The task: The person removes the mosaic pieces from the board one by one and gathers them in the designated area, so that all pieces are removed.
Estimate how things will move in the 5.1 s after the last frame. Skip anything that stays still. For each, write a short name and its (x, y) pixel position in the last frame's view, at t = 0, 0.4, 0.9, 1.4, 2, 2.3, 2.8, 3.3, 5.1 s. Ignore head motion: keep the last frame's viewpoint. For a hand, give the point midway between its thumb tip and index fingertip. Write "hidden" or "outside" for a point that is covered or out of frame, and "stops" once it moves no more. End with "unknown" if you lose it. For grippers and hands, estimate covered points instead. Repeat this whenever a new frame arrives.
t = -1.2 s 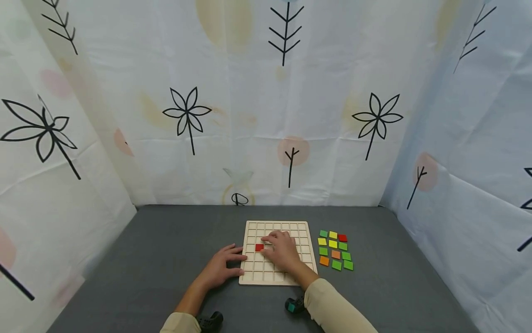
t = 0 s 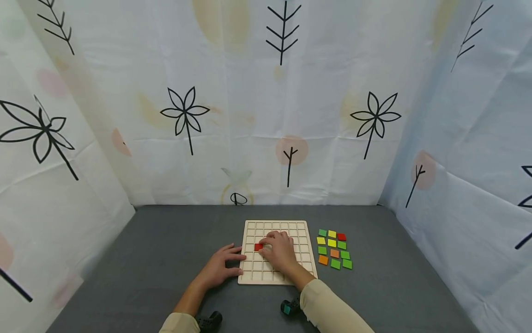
red square mosaic tile: (258, 247) (258, 247) (258, 247) (258, 247) (265, 245) (273, 243) (295, 242) (316, 243) (352, 245)
right hand: (258, 248) (258, 248) (258, 248) (256, 248) (264, 246) (272, 244) (294, 243) (315, 244) (353, 246)

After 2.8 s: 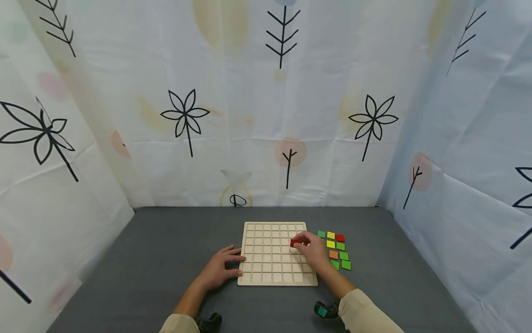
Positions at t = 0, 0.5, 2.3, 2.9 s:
red square mosaic tile: (294, 243) (315, 244) (351, 246) hidden
right hand: (293, 244) (315, 245) (352, 247) unknown

